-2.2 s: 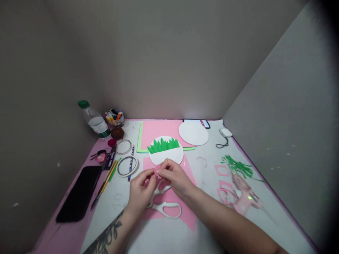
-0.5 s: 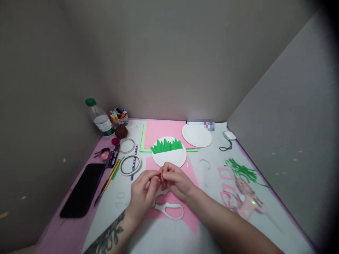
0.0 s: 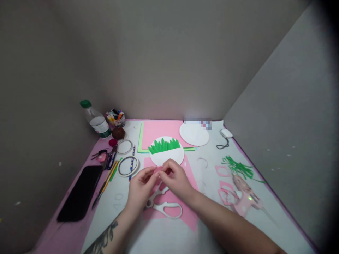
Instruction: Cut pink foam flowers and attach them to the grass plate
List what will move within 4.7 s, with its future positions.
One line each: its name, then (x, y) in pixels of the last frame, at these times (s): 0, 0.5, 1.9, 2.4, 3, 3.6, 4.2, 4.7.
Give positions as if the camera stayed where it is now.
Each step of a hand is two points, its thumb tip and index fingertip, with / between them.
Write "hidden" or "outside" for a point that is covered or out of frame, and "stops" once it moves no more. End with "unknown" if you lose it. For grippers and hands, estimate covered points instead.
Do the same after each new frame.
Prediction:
left hand: (159, 174)/(157, 169) (155, 171)/(149, 162) (155, 172)/(151, 172) (152, 171)/(147, 170) (155, 175)/(152, 172) (156, 174)/(152, 172) (153, 171)/(148, 168) (158, 175)/(152, 173)
right hand: (160, 172)/(164, 174) (160, 173)/(160, 174) (161, 171)/(164, 161) (163, 172)/(161, 170) (160, 172)/(157, 175) (161, 171)/(159, 176) (184, 153)/(180, 156) (185, 158)/(183, 162)

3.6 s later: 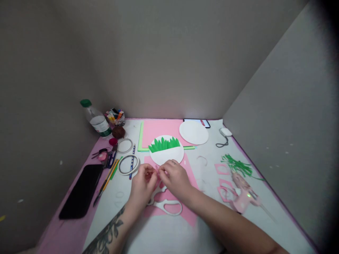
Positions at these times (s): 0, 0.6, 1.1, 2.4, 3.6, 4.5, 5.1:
small pink foam flower: (157, 170) (153, 169) (159, 172) (161, 172) hidden (154, 149) (153, 148)
left hand: (156, 173)/(152, 170) (153, 169)/(148, 167) (158, 173)/(153, 171) (158, 175)/(159, 180) (151, 172)/(153, 168) stops
right hand: (161, 169)/(159, 174) (183, 151)/(180, 155) (185, 156)/(182, 160) (163, 169)/(164, 169) unknown

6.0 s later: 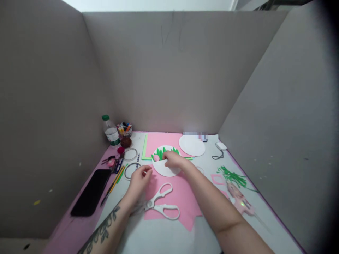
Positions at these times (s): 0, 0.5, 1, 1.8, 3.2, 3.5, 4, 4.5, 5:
small pink foam flower: (156, 157) (160, 144) (156, 143) (156, 142) (151, 142) (153, 138) (157, 140) (159, 140) (160, 141)
paper plate with green grass: (166, 160) (175, 143) (171, 134) (171, 138) (168, 141) (171, 136) (176, 134) stops
left hand: (151, 169)/(152, 169) (159, 146)/(159, 148) (152, 145)/(152, 147) (152, 144)/(152, 147) (149, 141)/(144, 151) (151, 142)/(151, 148) (154, 144)/(155, 149) stops
right hand: (168, 164)/(164, 161) (172, 149)/(169, 153) (166, 145)/(161, 142) (178, 141)/(177, 133) (180, 138)/(184, 131) (185, 137)/(194, 127) (165, 149)/(158, 140) (163, 147)/(159, 139) (167, 146)/(162, 141)

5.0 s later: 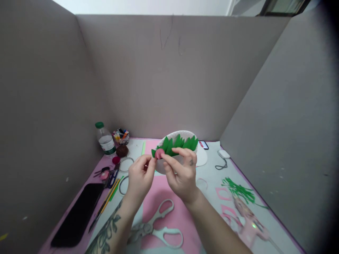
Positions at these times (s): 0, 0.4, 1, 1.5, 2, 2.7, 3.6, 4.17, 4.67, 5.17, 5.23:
small pink foam flower: (159, 153) (163, 156) (153, 149) (149, 150) (148, 151) (150, 149) (156, 168) (154, 165) stops
paper plate with green grass: (177, 147) (178, 149) (173, 148) (168, 149) (167, 149) (168, 149) (168, 171) (166, 169) stops
white scissors: (153, 227) (153, 227) (153, 227) (153, 227) (153, 227) (153, 227) (153, 227) (153, 227) (153, 227) (167, 226) (169, 219)
left hand: (154, 159)/(155, 165) (156, 161)/(157, 167) (151, 156)/(151, 162) (152, 153)/(149, 160) (151, 153)/(147, 163) (151, 154)/(149, 159) (143, 168)/(146, 167) (128, 162)/(129, 161) (125, 168)/(125, 168) (159, 239)/(160, 214) (158, 235)/(158, 212)
right hand: (168, 162)/(161, 155) (165, 161)/(167, 162) (189, 150)/(196, 142) (185, 149)/(183, 148) (184, 149)/(182, 147) (183, 149)/(182, 147) (181, 163)/(178, 161) (181, 160)/(178, 159) (175, 183)/(169, 176) (188, 249)/(187, 226) (187, 248)/(187, 225)

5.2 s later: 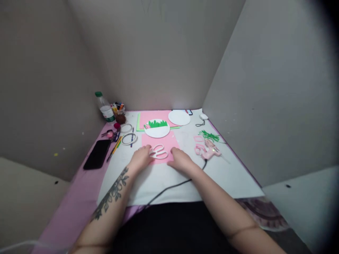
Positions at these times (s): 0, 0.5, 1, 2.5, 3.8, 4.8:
white scissors: (158, 152) (153, 148) (171, 139) (167, 120) stops
pink foam strip: (171, 150) (179, 143) (159, 126) (159, 128) (160, 132) (161, 135)
left hand: (152, 160)/(151, 150) (147, 153)/(147, 150) (168, 142)/(169, 138) (159, 140)/(157, 138) (160, 142)/(155, 144) (161, 143)/(157, 142)
right hand: (169, 163)/(170, 154) (191, 146)/(191, 148) (170, 132)/(171, 131) (164, 141)/(166, 144) (164, 140)/(168, 143) (165, 141)/(168, 139)

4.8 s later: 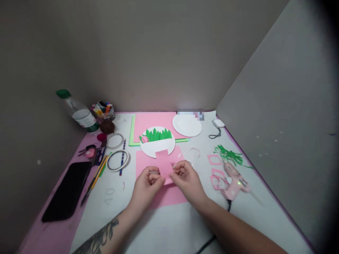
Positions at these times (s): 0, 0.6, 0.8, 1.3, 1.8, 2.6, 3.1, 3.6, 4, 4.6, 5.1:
white scissors: (180, 164) (180, 164) (180, 164) (180, 164) (180, 164) (180, 164) (171, 172) (178, 170) (191, 162) (199, 162) (199, 162)
pink foam strip: (165, 167) (162, 164) (163, 166) (158, 163) (157, 182) (159, 177) (158, 172) (159, 176) stops
blue patterned pencil: (123, 157) (123, 157) (123, 157) (123, 157) (123, 157) (122, 151) (137, 152) (159, 163) (160, 164) (195, 181) (190, 172)
large thin tape roll: (118, 160) (118, 160) (118, 160) (118, 160) (120, 159) (111, 150) (117, 157) stops
left hand: (165, 178)/(159, 172) (165, 179)/(162, 179) (165, 180)/(161, 179) (163, 177)/(157, 179) (126, 161)/(121, 157) (124, 160)/(119, 164) (132, 166)/(135, 171) (152, 176)/(155, 176) (155, 179)/(160, 170) (156, 179)/(158, 169) (159, 189)/(162, 185)
right hand: (171, 174)/(176, 170) (167, 179)/(171, 167) (168, 179)/(171, 169) (174, 172)/(178, 165) (165, 186)/(166, 178) (166, 183)/(166, 178) (174, 171)/(170, 172) (192, 169)/(183, 166) (198, 162)/(188, 155) (176, 162)/(173, 169) (172, 163)/(164, 171)

